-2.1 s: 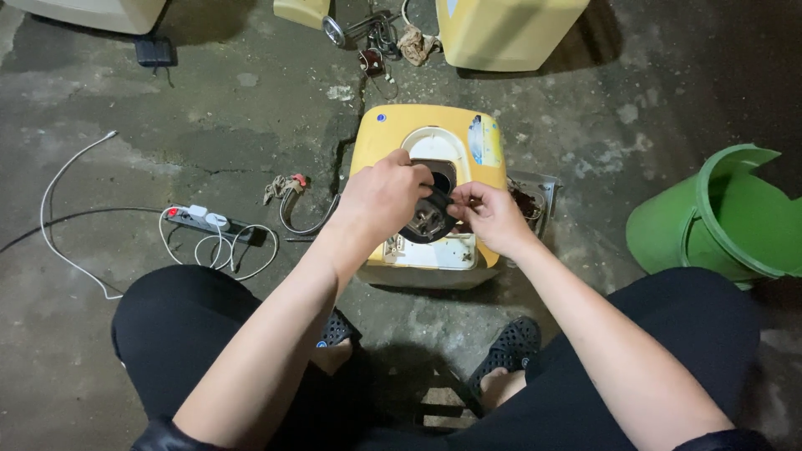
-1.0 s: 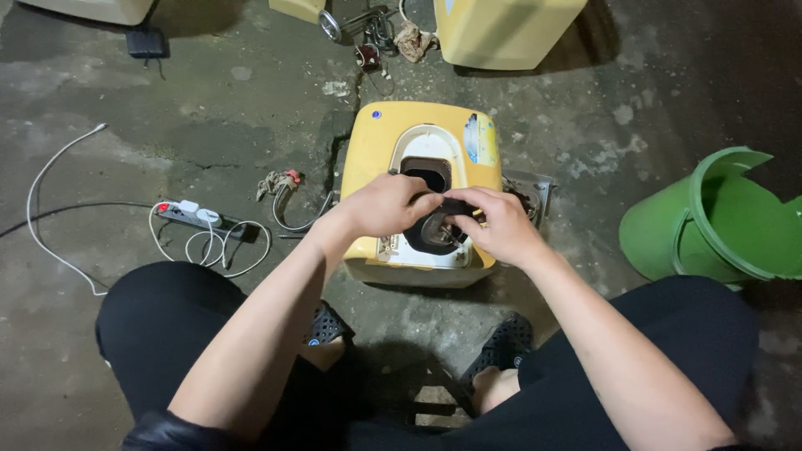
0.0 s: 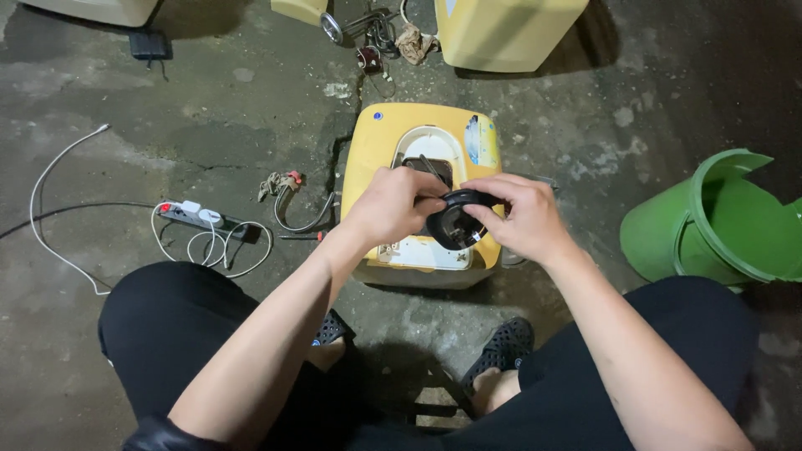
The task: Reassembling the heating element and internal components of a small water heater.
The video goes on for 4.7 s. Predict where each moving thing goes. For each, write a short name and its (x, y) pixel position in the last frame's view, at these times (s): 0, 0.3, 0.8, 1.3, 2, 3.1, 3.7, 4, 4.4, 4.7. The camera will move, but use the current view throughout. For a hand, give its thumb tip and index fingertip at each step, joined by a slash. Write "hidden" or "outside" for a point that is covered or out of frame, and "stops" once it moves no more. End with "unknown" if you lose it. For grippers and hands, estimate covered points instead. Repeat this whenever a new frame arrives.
heating element with black oval rubber gasket: (459, 219) (456, 225) (455, 227) (451, 222) (451, 198) (451, 188) (463, 178) (467, 175) stops
left hand: (442, 207)/(445, 197) (440, 213)/(440, 197) (444, 210)/(439, 203) (438, 195)/(438, 197) (424, 182)/(436, 161) (417, 169)/(435, 146) (446, 187)/(451, 138) (445, 183)/(460, 137) (449, 183)/(455, 136) (449, 183)/(441, 168)
right hand: (473, 208)/(468, 187) (473, 215)/(471, 195) (471, 224)/(477, 208) (462, 213)/(469, 211) (471, 200)/(476, 182) (471, 213)/(474, 187) (478, 205)/(485, 193) (482, 204)/(484, 200) (479, 216)/(481, 200) (472, 216)/(481, 192)

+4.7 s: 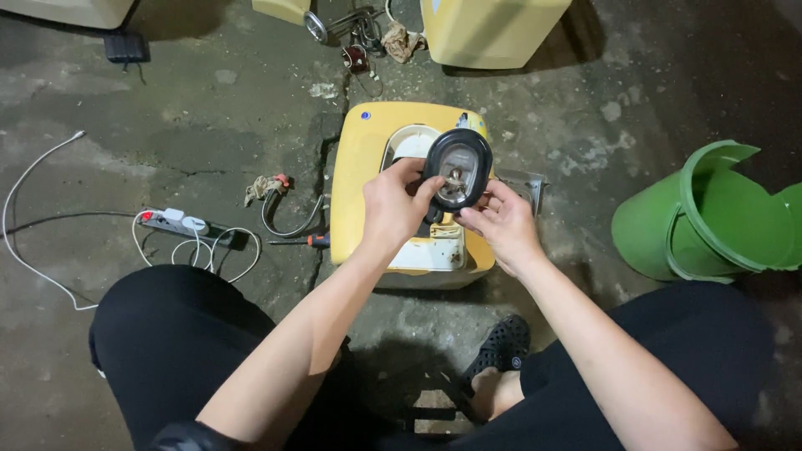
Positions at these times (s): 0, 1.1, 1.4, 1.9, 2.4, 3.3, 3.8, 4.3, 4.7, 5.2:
heating element with black oval rubber gasket: (457, 169) (460, 161) (460, 163) (456, 160) (463, 176) (464, 192) (463, 194) (465, 193) (464, 197) (462, 208)
left hand: (438, 181)/(429, 165) (444, 184)/(427, 182) (442, 188)/(428, 181) (441, 181)/(435, 171) (445, 181)/(435, 194) (445, 173)/(450, 170) (449, 172)/(449, 168) (446, 166)/(448, 163) (447, 175)/(444, 168) (454, 191)/(445, 183)
right hand: (463, 213)/(470, 188) (479, 191)/(483, 185) (475, 193)/(483, 184) (485, 184)/(487, 157) (478, 178)/(496, 138) (480, 171)/(481, 150) (484, 172)/(477, 151) (479, 175)/(480, 154) (480, 184)/(487, 164) (480, 198)/(488, 179)

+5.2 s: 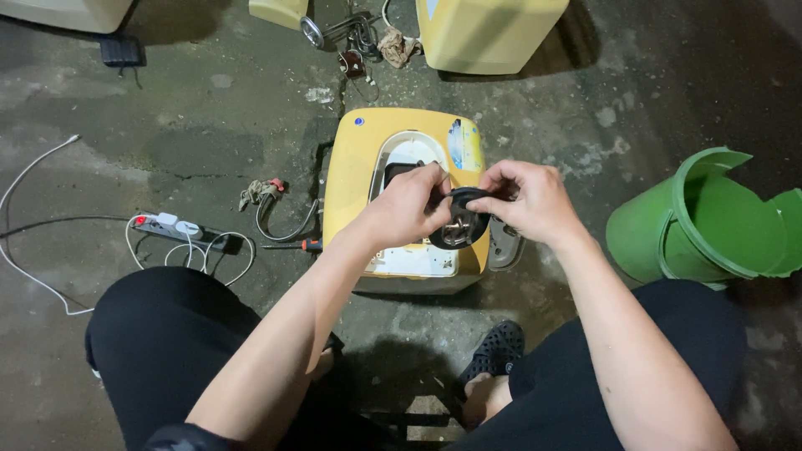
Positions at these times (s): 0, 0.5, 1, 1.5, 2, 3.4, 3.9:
heating element with black oval rubber gasket: (460, 219) (456, 226) (456, 225) (455, 221) (461, 218) (460, 203) (463, 209)
left hand: (452, 202)/(443, 194) (448, 213)/(433, 209) (449, 201)/(451, 202) (445, 199)/(442, 197) (450, 194)/(444, 200) (440, 180)/(442, 180) (447, 187)/(447, 191)
right hand: (477, 209)/(486, 191) (471, 212)/(482, 208) (478, 192)/(474, 211) (465, 195)/(484, 196) (477, 192)/(467, 178) (486, 173)/(481, 166) (488, 183)/(494, 165)

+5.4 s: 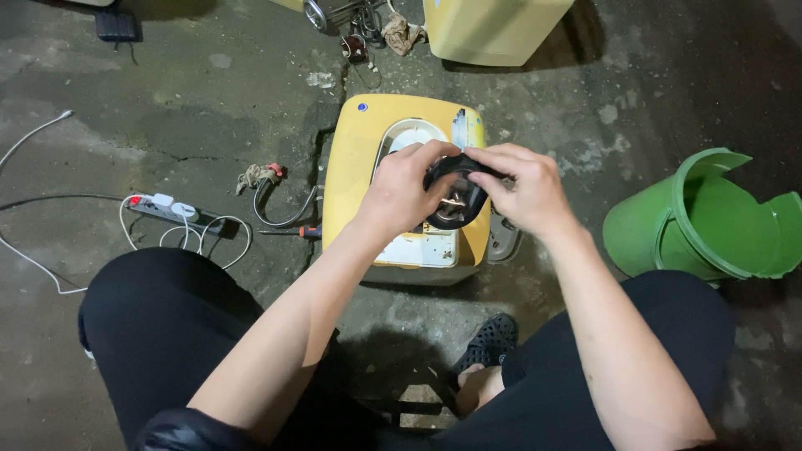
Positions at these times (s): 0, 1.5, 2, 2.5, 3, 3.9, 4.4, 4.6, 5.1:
heating element with black oval rubber gasket: (456, 192) (456, 188) (448, 188) (450, 181) (449, 180) (467, 180) (458, 186) (458, 192) (460, 194)
left hand: (452, 179)/(457, 152) (444, 178)/(444, 153) (438, 173)/(432, 151) (438, 172)/(431, 147) (436, 170)/(426, 149) (435, 185)/(447, 166) (446, 181)/(450, 144) (446, 184)/(455, 145) (447, 189)/(457, 150)
right hand: (475, 175)/(469, 154) (469, 188)/(480, 151) (479, 172)/(480, 150) (471, 179)/(482, 153) (462, 184)/(480, 154) (488, 165)/(489, 144) (467, 178)/(478, 144) (461, 165)/(455, 150) (474, 170)/(466, 152)

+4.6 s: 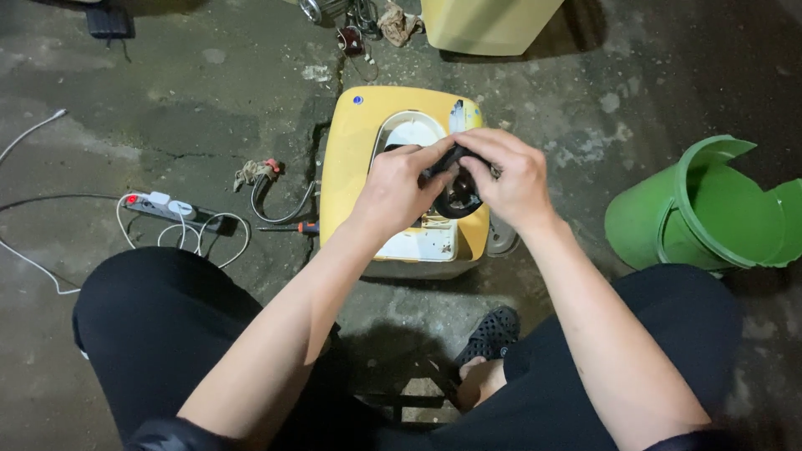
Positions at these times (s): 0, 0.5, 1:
right hand: (460, 155)/(453, 140) (474, 160)/(465, 142) (480, 172)/(475, 148)

